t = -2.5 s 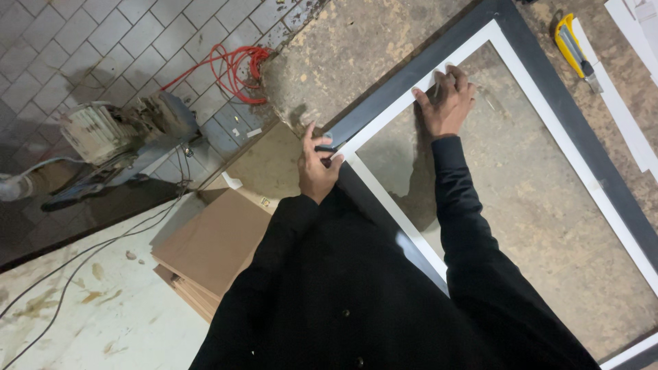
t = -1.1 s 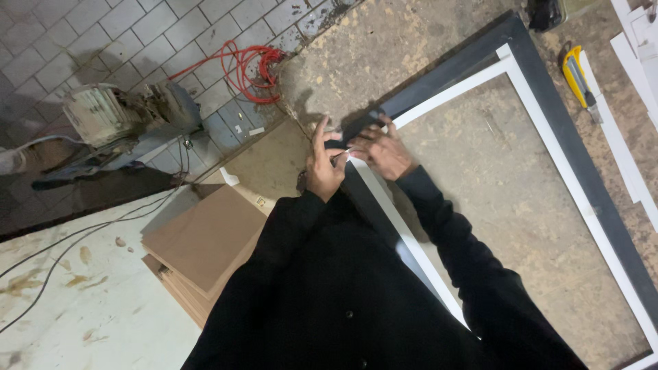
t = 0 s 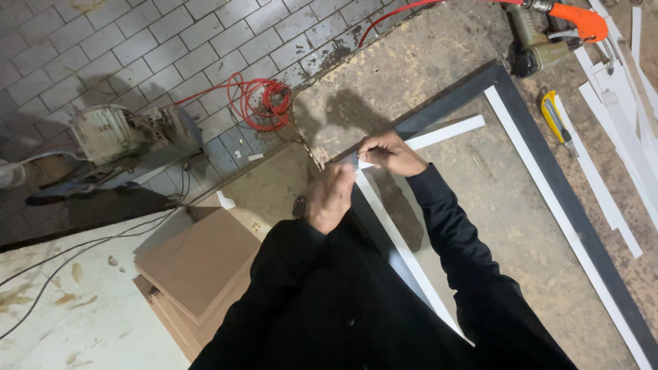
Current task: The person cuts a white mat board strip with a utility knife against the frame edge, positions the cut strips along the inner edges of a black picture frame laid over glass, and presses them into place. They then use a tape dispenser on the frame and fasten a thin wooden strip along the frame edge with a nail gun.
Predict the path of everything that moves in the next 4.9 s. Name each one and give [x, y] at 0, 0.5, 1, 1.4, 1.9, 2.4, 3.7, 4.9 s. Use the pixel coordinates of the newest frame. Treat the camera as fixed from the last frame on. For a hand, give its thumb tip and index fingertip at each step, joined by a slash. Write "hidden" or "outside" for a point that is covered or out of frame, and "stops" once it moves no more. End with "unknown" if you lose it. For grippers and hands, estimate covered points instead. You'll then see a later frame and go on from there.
white mat board strip: [422, 141] [410, 145] [428, 164] [424, 167] [424, 141] [425, 137] stops
left hand: [351, 178]/[350, 167] [335, 182]/[291, 135] [352, 195]/[333, 146] [349, 199]/[336, 156] [357, 184]/[342, 146] [354, 180]/[340, 142] [353, 178]/[344, 137] [353, 180]/[342, 136]
right hand: [361, 156]/[360, 158] [351, 185]/[335, 158] [377, 191]/[387, 169] [435, 157]/[458, 146] [434, 127]/[468, 106] [434, 117]/[482, 90] [440, 116]/[478, 98] [434, 127]/[470, 99]

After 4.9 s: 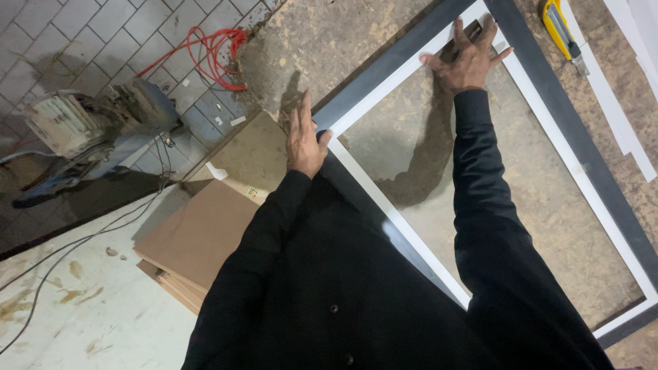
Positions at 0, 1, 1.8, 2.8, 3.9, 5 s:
white mat board strip: [405, 71] [403, 72] [393, 79] [392, 82] [389, 86] [380, 89]
left hand: [329, 136]/[305, 88] [330, 136]/[306, 88] [322, 149]/[304, 110] [325, 144]/[308, 114] [323, 148]/[355, 86] [316, 154]/[378, 111]
right hand: [415, 58]/[457, 15] [346, 162]/[339, 131] [342, 163]/[337, 132] [342, 166]/[335, 136] [333, 166]/[330, 136] [332, 170]/[329, 139]

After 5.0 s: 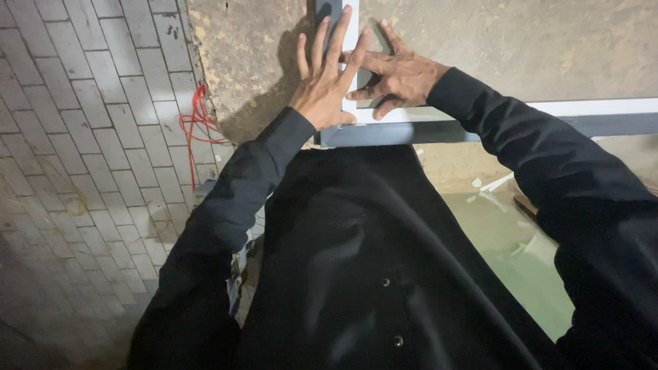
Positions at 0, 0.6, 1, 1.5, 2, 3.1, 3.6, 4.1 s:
white mat board strip: [352, 21] [352, 6] [354, 6] [353, 6] [351, 7] outside stops
left hand: [354, 120]/[367, 35] [363, 117]/[379, 31] [360, 117]/[383, 32] [370, 119]/[357, 33] [369, 121]/[327, 52] [324, 73]/[256, 23] outside outside
right hand: [380, 120]/[351, 101] [381, 119]/[356, 100] [383, 116]/[359, 100] [382, 119]/[354, 100] [382, 123]/[354, 104] [363, 91]/[344, 50] outside outside

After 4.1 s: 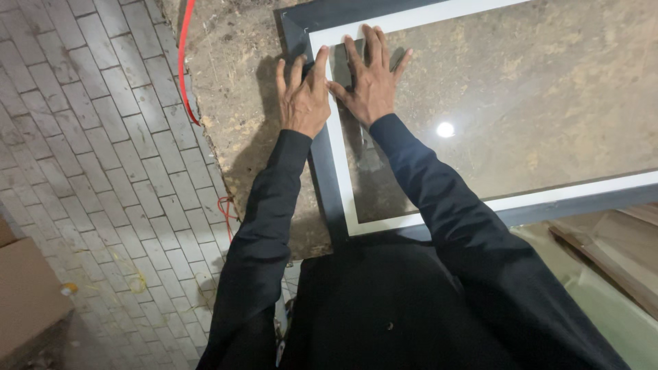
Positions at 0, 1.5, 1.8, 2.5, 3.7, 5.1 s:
left hand: [324, 77]/[322, 44] [331, 23]/[319, 11] [327, 23]/[260, 4] [344, 54]/[329, 26] [339, 53]/[321, 22] [343, 54]/[322, 32]
right hand: [325, 83]/[346, 33] [320, 84]/[344, 33] [320, 84]/[345, 33] [333, 71]/[345, 29] [338, 70]/[348, 32] [339, 69]/[346, 31]

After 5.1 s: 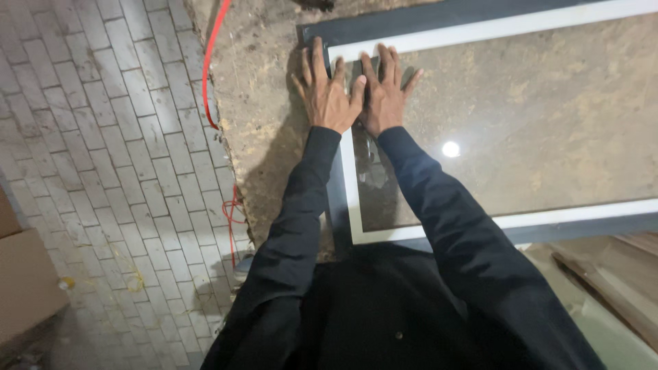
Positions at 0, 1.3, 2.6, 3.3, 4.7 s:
orange air blow gun: hidden [300, 134] outside outside outside
red air hose: [232, 211] [212, 206] [225, 191] [229, 200] [337, 324]
left hand: [359, 73]/[341, 51] [279, 188]/[265, 180] [203, 228]/[196, 228] [233, 248]/[226, 250] [519, 348]/[511, 332]
right hand: [354, 86]/[362, 52] [286, 181]/[276, 156] outside outside outside

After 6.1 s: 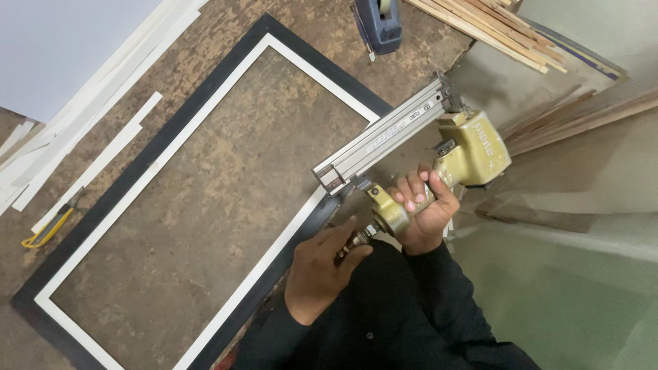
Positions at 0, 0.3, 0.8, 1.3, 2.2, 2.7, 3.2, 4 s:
pneumatic nail gun: [422, 159] [429, 146] [394, 119] [336, 129] [327, 206] [323, 254] [318, 292] outside
red air hose: [226, 360] [245, 320] [272, 265] [281, 240] hidden hidden outside outside
thin wooden strip: hidden hidden hidden hidden [429, 0] outside outside [186, 130]
left hand: [368, 248]/[359, 223] [366, 242]/[361, 222] [356, 216]/[346, 204] [330, 196]/[316, 173] [342, 219]/[327, 216] [320, 253]/[300, 254] [336, 287]/[311, 303] outside
right hand: [436, 175]/[426, 180] [437, 172]/[428, 178] [398, 141]/[391, 142] [383, 160]/[356, 127] [445, 34]/[454, 17] outside outside [200, 103]/[204, 100]

